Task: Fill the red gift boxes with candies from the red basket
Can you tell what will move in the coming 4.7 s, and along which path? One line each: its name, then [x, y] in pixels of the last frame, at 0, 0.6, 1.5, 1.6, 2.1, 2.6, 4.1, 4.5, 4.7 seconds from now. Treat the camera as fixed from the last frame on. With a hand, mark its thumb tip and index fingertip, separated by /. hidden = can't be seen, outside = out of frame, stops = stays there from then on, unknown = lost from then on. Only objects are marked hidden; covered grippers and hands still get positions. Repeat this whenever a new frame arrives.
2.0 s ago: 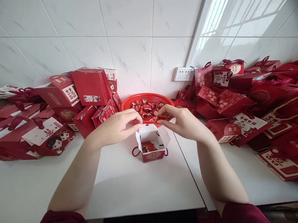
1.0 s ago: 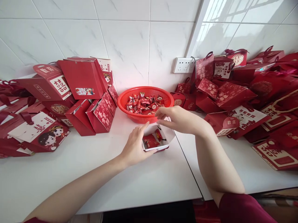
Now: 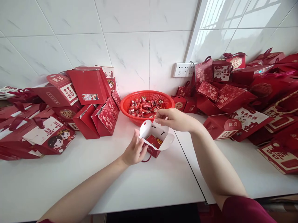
small red gift box with round gold emblem and cord handles: [155, 140] [154, 140] [144, 139] [144, 139] [144, 145] [81, 148] [71, 133] [67, 132] [67, 132]
left hand: [144, 146]/[141, 139] [156, 155]/[165, 155] [140, 137]/[135, 122] [140, 137]/[136, 122] [143, 147]/[146, 134] [71, 151]/[78, 135] [78, 133]/[67, 126] [97, 131]/[91, 115] [130, 143]/[136, 132]
right hand: [157, 120]/[159, 124] [160, 128]/[160, 128] [151, 135]/[144, 119] [151, 134]/[142, 119] [152, 135]/[147, 140] [160, 125]/[161, 128] [166, 125]/[167, 127] [200, 105]/[197, 107] [221, 106]/[219, 106]

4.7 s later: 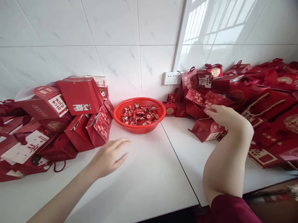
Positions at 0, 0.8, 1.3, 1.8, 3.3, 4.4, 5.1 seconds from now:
red gift box with white double-happiness panel and rounded flaps: [207, 129] [197, 127] [144, 158] [135, 152] [140, 149] [139, 147] [139, 158]
left hand: [125, 153]/[131, 142] [148, 152]/[153, 143] [141, 141]/[144, 141] unknown
right hand: [206, 112]/[205, 112] [202, 120]/[200, 121] [154, 147]/[154, 151] [140, 145]/[142, 150] [146, 145]/[142, 150] [148, 143]/[158, 144] [146, 107]/[149, 104]

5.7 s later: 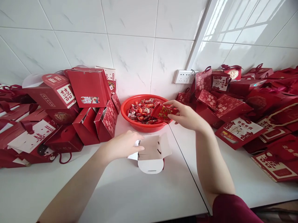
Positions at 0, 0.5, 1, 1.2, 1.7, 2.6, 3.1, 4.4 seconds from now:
red gift box with white double-happiness panel and rounded flaps: [150, 154] [152, 147] [155, 152] [154, 150] [151, 151] stops
red snack packet with gold characters: [164, 113] [172, 121] [157, 148] [150, 151] stops
red and white wrapped candy: hidden hidden hidden hidden hidden [148, 117] [148, 127] [156, 154]
left hand: [144, 147]/[145, 141] [149, 153]/[151, 133] [148, 161]/[148, 141] [147, 160]/[147, 143] [143, 152]/[143, 146] [149, 125]/[148, 117] [147, 126]/[147, 132] [140, 126]/[144, 124]
right hand: [170, 115]/[164, 105] [176, 120]/[172, 110] [161, 142]/[149, 144] [159, 135]/[154, 137] [163, 114]/[159, 116] [155, 121]/[153, 122] [156, 125]/[157, 131] unknown

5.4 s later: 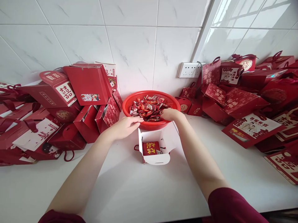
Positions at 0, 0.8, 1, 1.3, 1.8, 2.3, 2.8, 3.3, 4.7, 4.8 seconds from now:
red, black and white wrapped candy: hidden [156, 113] [156, 115] [156, 127] [157, 135] [158, 141] [161, 143] [161, 137] [158, 131] [159, 132]
left hand: [140, 123]/[146, 120] [140, 124]/[145, 120] [144, 120]/[145, 120] [149, 123]/[144, 128] [158, 123]/[141, 132] [162, 129]/[146, 137] [166, 131]/[155, 142] [163, 128]/[150, 136] [157, 139]/[148, 137] [158, 140]/[147, 137]
right hand: [158, 117]/[161, 117] [156, 113]/[155, 114] [155, 115]/[154, 118] [154, 135]/[149, 133] [157, 145]/[160, 147] [162, 159]/[173, 150] [164, 162]/[162, 156] [161, 148]/[157, 140] [160, 127]/[162, 132] [160, 127]/[165, 132]

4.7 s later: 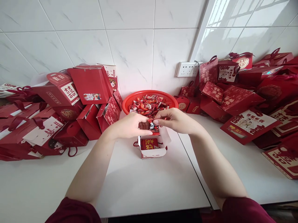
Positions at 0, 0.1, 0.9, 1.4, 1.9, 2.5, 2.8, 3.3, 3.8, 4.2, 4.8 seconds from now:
red, black and white wrapped candy: [154, 126] [154, 127] [154, 143] [154, 143] [154, 143] [154, 143] hidden hidden hidden hidden hidden
left hand: [153, 133]/[145, 132] [154, 134]/[144, 132] [140, 130]/[143, 129] [141, 132]/[146, 127] [145, 134]/[144, 132] [144, 135]/[149, 132] [143, 137]/[153, 124] [144, 130]/[144, 121] [145, 141]/[151, 129] [145, 138]/[149, 133] [152, 145]/[151, 133]
right hand: [155, 122]/[158, 127] [155, 122]/[160, 127] [160, 121]/[158, 124] [165, 121]/[166, 126] [161, 132]/[164, 137] [167, 124]/[156, 127] [161, 128]/[155, 126] [159, 131]/[155, 124] [156, 147]/[156, 136] [158, 154]/[157, 145] [158, 137]/[159, 135]

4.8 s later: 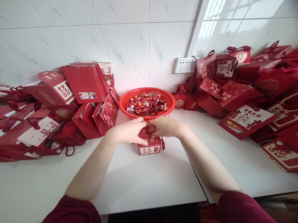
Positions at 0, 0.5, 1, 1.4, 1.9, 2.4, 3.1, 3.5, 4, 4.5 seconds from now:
red gift box with white double-happiness panel and rounded flaps: [149, 141] [155, 141] [139, 153] [30, 131] [56, 123] [56, 124] [57, 118] stops
small red gift box with round gold emblem and ribbon handles: [180, 102] [180, 102] [180, 102] [180, 102] [180, 102] [180, 102] [180, 102] [180, 99] [185, 95] [182, 126]
left hand: [149, 143]/[148, 131] [166, 146]/[160, 132] [142, 160]/[146, 141] [24, 126]/outside [68, 116]/[56, 111] [63, 116]/[51, 112] [164, 150]/[168, 141] [166, 140]/[169, 133] [165, 139]/[168, 133] [134, 107]/[136, 104]
right hand: [155, 135]/[156, 133] [160, 133]/[161, 133] [165, 129]/[165, 126] [176, 120]/[176, 119] [188, 117]/[190, 115] [201, 112]/[203, 110] [221, 102]/[220, 104] [185, 98]/[183, 93] [190, 95]/[189, 94] [195, 122]/[188, 128]

